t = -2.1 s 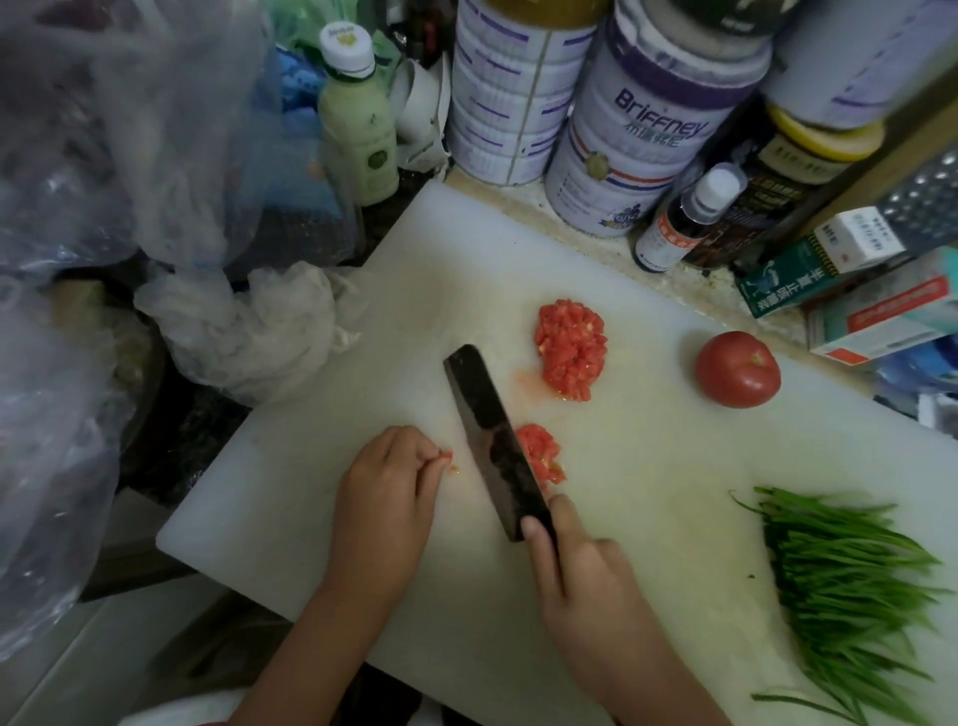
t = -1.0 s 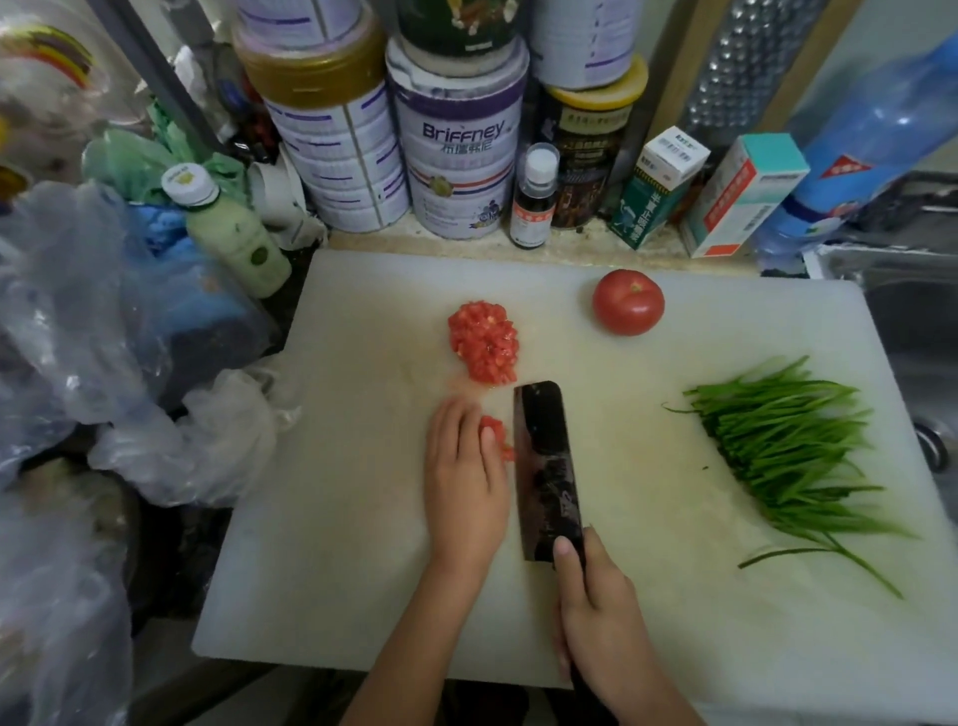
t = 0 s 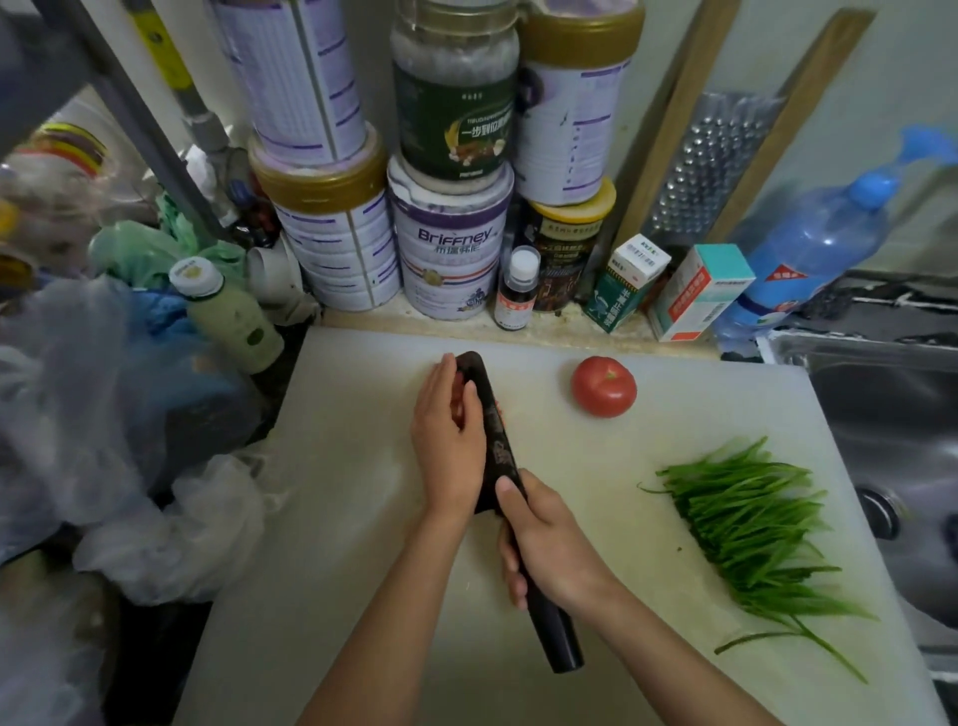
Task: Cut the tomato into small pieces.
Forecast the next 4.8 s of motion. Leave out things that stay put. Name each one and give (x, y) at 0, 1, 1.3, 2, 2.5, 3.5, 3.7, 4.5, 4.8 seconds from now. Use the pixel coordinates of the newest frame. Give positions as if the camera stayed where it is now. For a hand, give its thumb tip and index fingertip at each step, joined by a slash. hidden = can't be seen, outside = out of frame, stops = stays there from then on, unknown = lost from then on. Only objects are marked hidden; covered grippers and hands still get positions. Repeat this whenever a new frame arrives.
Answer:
black kitchen cleaver: (500, 467) (555, 393) (557, 402) (440, 509) (378, 610) (472, 466) (500, 442) (743, 374) (752, 374)
left hand: (469, 383)/(453, 358) (495, 381)/(490, 351) (471, 415)/(455, 368) (325, 518)/(342, 486) (247, 582)/(260, 565) (343, 543)/(356, 519) (370, 498)/(386, 476) (638, 391)/(571, 350) (632, 388)/(577, 355)
right hand: (498, 479)/(492, 507) (580, 419)/(578, 432) (582, 436)/(584, 454) (478, 539)/(485, 545) (418, 648)/(431, 674) (510, 488)/(521, 492) (545, 481)/(557, 488) (773, 402)/(776, 418) (782, 403)/(790, 418)

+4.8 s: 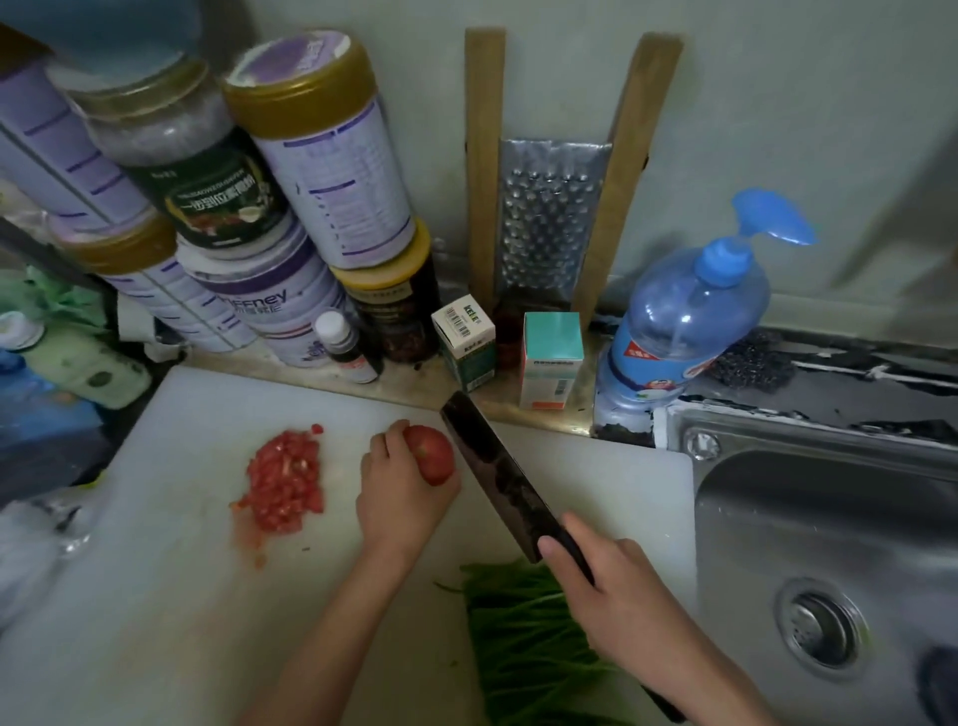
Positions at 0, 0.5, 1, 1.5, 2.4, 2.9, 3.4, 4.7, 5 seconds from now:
black kitchen cleaver: (512, 494) (387, 597) outside outside (208, 724) (210, 671) (237, 720) outside outside
red tomato: (425, 455) (304, 578) (227, 686) (217, 701) (198, 705) (201, 700) (224, 690) outside outside
left hand: (458, 468)/(407, 423) (343, 612)/(295, 532) outside/(220, 641) outside/(196, 677) outside/(190, 669) outside/(181, 667) outside/(177, 688) outside/(181, 714) outside/(161, 714)
right hand: (537, 538)/(537, 559) (424, 657)/(419, 684) outside outside outside outside/(246, 688) outside outside outside

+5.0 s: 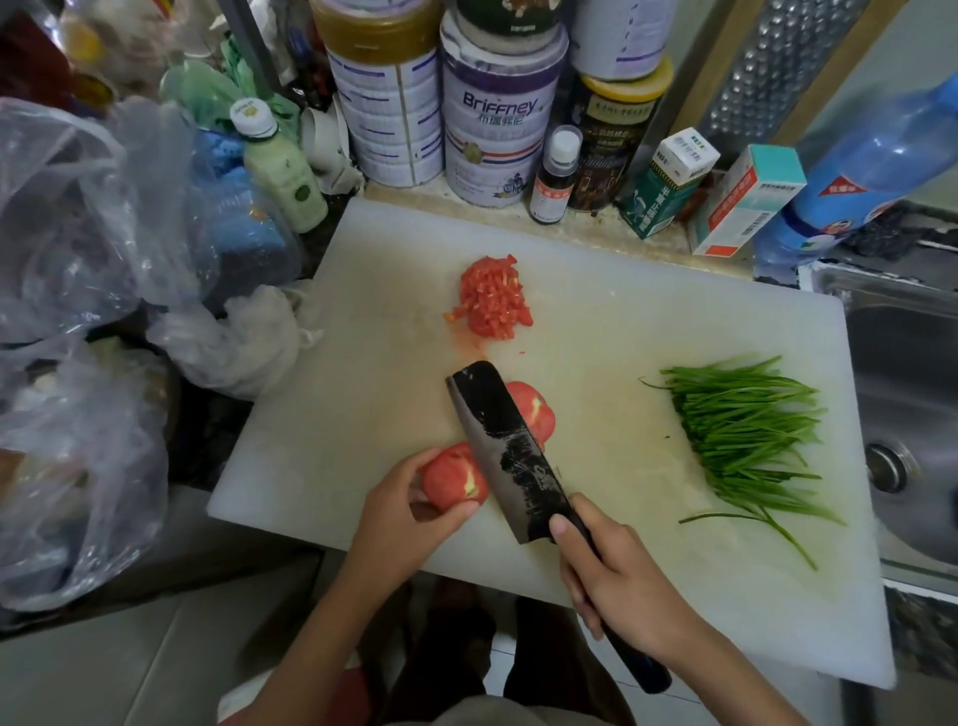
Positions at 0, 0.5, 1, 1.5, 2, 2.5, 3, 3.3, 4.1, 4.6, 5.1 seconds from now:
black kitchen cleaver: (518, 472) (506, 464) (489, 460) (492, 458) (490, 484) (482, 470) (479, 439) (520, 429) (570, 462) (588, 422) (601, 389)
red tomato: (455, 477) (438, 449) (436, 452) (440, 451) (447, 447) (452, 444) (445, 447) (440, 443) (442, 436) stops
left hand: (475, 509)/(452, 451) (453, 481)/(432, 429) (451, 481)/(434, 428) (453, 480)/(430, 429) (459, 477)/(432, 434) (472, 470)/(438, 435) (468, 465)/(439, 436) (442, 462)/(411, 417) (548, 418)/(533, 396) (556, 395)/(562, 391) (403, 391)/(413, 364)
right hand: (548, 515)/(563, 549) (540, 517)/(546, 529) (516, 504)/(519, 519) (526, 512)/(528, 522) (530, 542)/(546, 552) (525, 536)/(535, 537) (507, 494)/(516, 504) (542, 491)/(552, 517) (633, 498)/(637, 476) (638, 450)/(644, 415) (654, 416)/(677, 424)

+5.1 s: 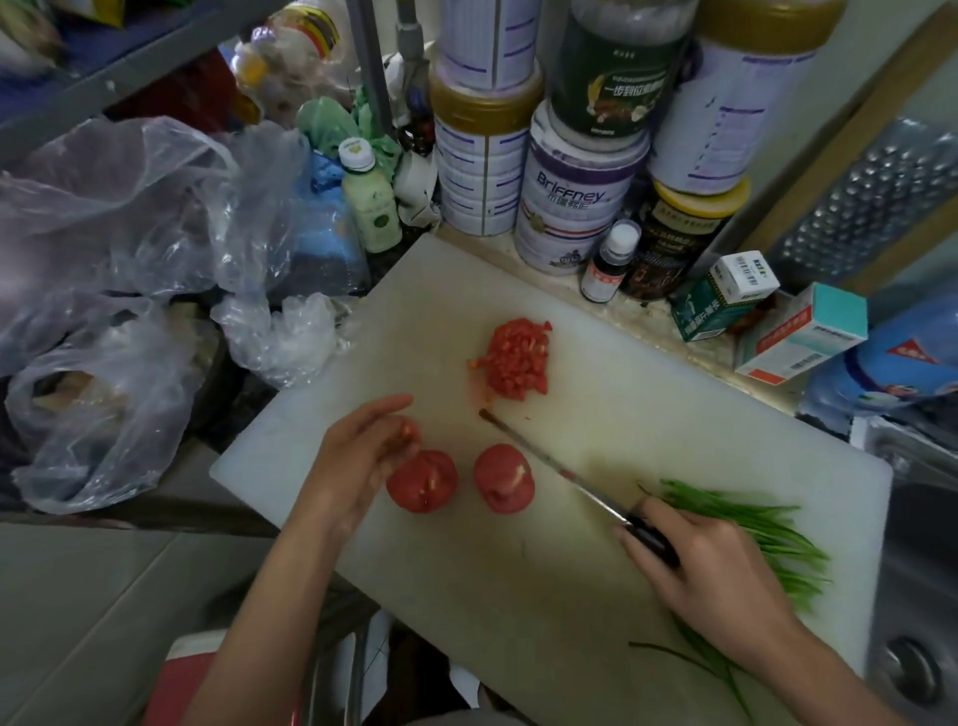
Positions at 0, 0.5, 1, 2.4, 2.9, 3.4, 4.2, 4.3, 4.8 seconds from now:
black kitchen cleaver: (576, 482) (584, 453) (596, 443) (575, 465) (556, 461) (606, 485) (595, 500) (592, 498) (594, 487)
cut tomato half: (504, 477) (504, 477) (524, 452) (518, 455) (509, 463) (522, 469) (532, 478) stops
left hand: (397, 423)/(414, 401) (545, 500)/(490, 506) (542, 477)/(502, 417) (535, 467)/(515, 430) (516, 479)/(520, 447) (538, 511)/(500, 455) (546, 515)/(542, 437) (547, 515)/(539, 433) (544, 517)/(532, 441)
right hand: (617, 529)/(641, 544) (617, 509)/(635, 525) (641, 493)/(636, 512) (608, 508)/(609, 537) (588, 499)/(583, 527) (641, 547)/(634, 560) (599, 541)/(588, 562) (593, 540)/(580, 561) (587, 526)/(575, 545)

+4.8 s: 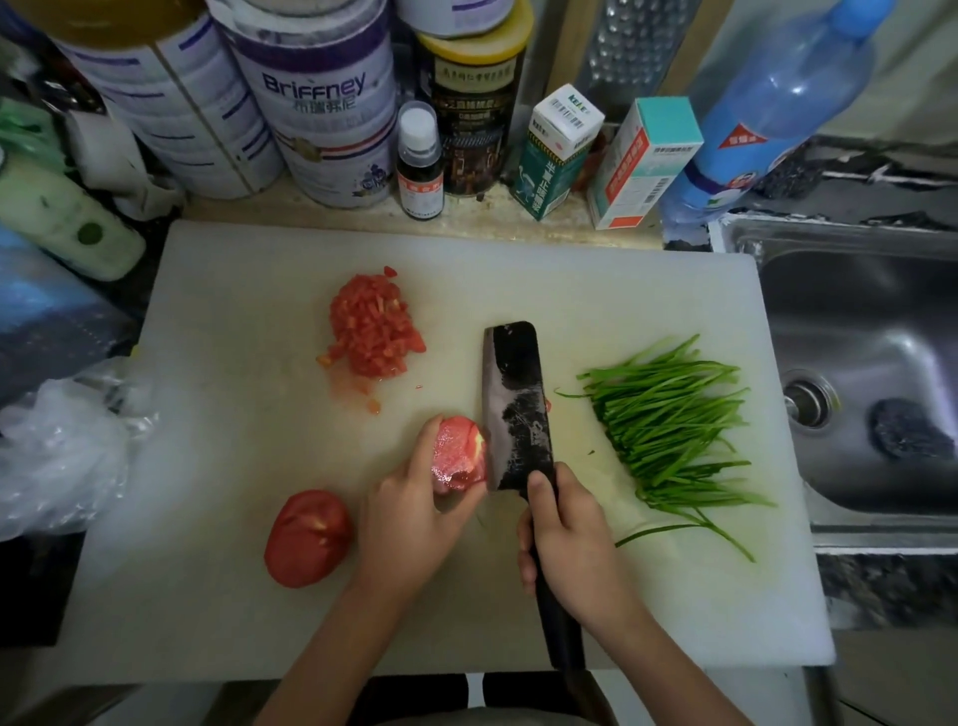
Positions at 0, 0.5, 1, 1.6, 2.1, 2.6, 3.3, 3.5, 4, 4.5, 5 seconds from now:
black kitchen cleaver: (521, 431) (517, 443) (510, 440) (500, 443) (543, 424) (539, 378) (10, 634) outside outside outside (512, 463)
small tomato core scrap: hidden hidden hidden (469, 424) (498, 409) (432, 389) outside outside hidden hidden hidden
left hand: (487, 483)/(437, 411) (484, 480)/(434, 412) (470, 478)/(430, 412) (474, 471)/(433, 413) (507, 424)/(469, 373) (434, 387)/(448, 385) outside outside outside outside (341, 486)/(324, 445)
right hand: (532, 474)/(530, 503) (532, 484)/(533, 516) (521, 482)/(520, 513) (512, 483)/(508, 515) (561, 473)/(556, 505) (574, 426)/(578, 465) (108, 647)/(168, 699) outside outside (32, 712)/outside (555, 501)/(555, 531)

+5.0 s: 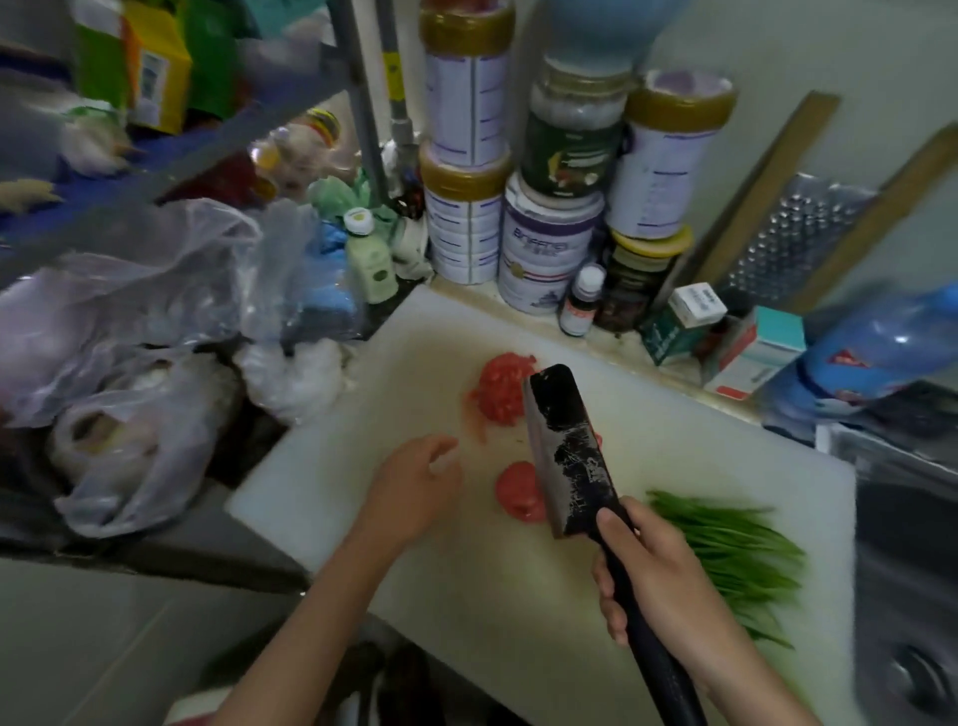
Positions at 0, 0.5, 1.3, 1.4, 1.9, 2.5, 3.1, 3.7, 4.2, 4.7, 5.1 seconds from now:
black kitchen cleaver: (573, 475) (596, 484) (549, 483) (543, 482) (544, 501) (533, 480) (539, 486) (547, 498) (557, 511) (520, 494) (516, 455)
red tomato: (405, 501) (405, 501) (405, 501) (405, 501) (405, 501) (405, 501) (405, 501) (405, 501) (405, 501) (419, 490) (421, 411)
cut tomato half: (522, 491) (522, 491) (517, 471) (516, 470) (522, 476) (524, 473) (526, 481) (529, 488) (511, 491) stops
left hand: (453, 461)/(452, 435) (563, 501)/(497, 465) (523, 502)/(516, 439) (520, 499)/(520, 448) (523, 504)/(520, 457) (524, 502)/(516, 456) (520, 510)/(517, 465) (515, 515)/(529, 465) (497, 534)/(493, 468) (437, 503)/(420, 449) (433, 430)/(422, 387)
right hand: (592, 513)/(584, 534) (617, 525)/(616, 549) (560, 534)/(565, 546) (553, 538)/(556, 546) (560, 538)/(564, 562) (542, 524)/(551, 537) (547, 526)/(553, 525) (556, 535)/(562, 536) (571, 595)/(590, 568) (528, 550)/(548, 564) (522, 504)/(525, 514)

